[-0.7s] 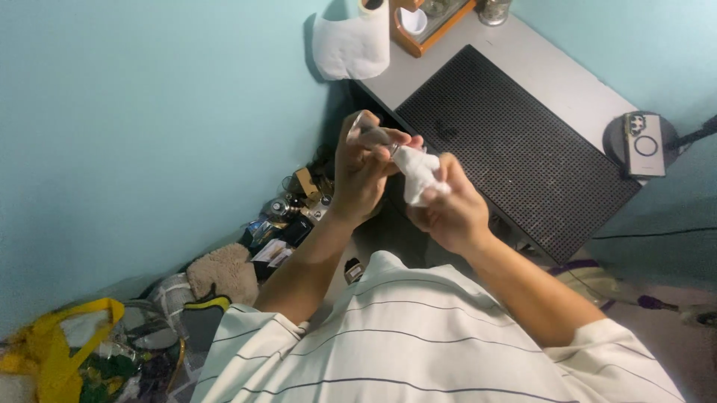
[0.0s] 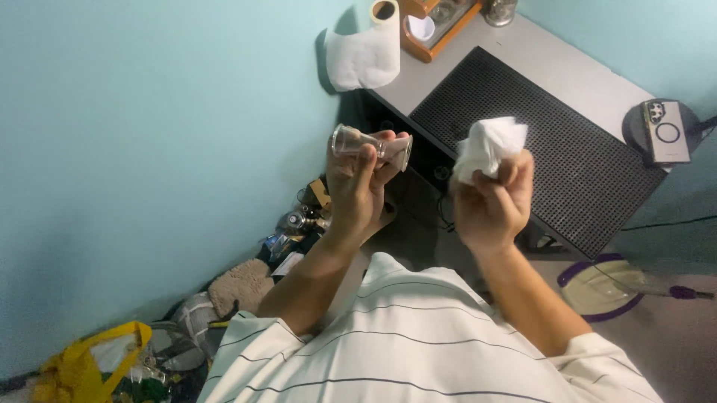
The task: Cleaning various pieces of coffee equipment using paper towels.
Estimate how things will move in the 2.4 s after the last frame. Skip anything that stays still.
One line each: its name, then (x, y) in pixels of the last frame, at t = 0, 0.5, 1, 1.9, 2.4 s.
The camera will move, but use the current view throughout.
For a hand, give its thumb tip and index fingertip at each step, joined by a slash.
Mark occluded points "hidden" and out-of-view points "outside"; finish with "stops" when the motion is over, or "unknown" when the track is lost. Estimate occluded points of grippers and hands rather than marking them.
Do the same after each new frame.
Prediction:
clear double-ended measuring jigger: (371, 147) (412, 150) (479, 201) (409, 230) (229, 209)
crumpled white paper towel: (491, 146) (446, 176) (502, 191) (422, 222) (359, 171)
left hand: (366, 148)/(362, 127) (408, 157)/(396, 129) (472, 189)/(475, 202) (410, 232)/(418, 245) (207, 209)/(221, 191)
right hand: (472, 178)/(490, 155) (459, 193)/(464, 181) (510, 236)/(514, 202) (435, 242)/(449, 236) (372, 172)/(369, 167)

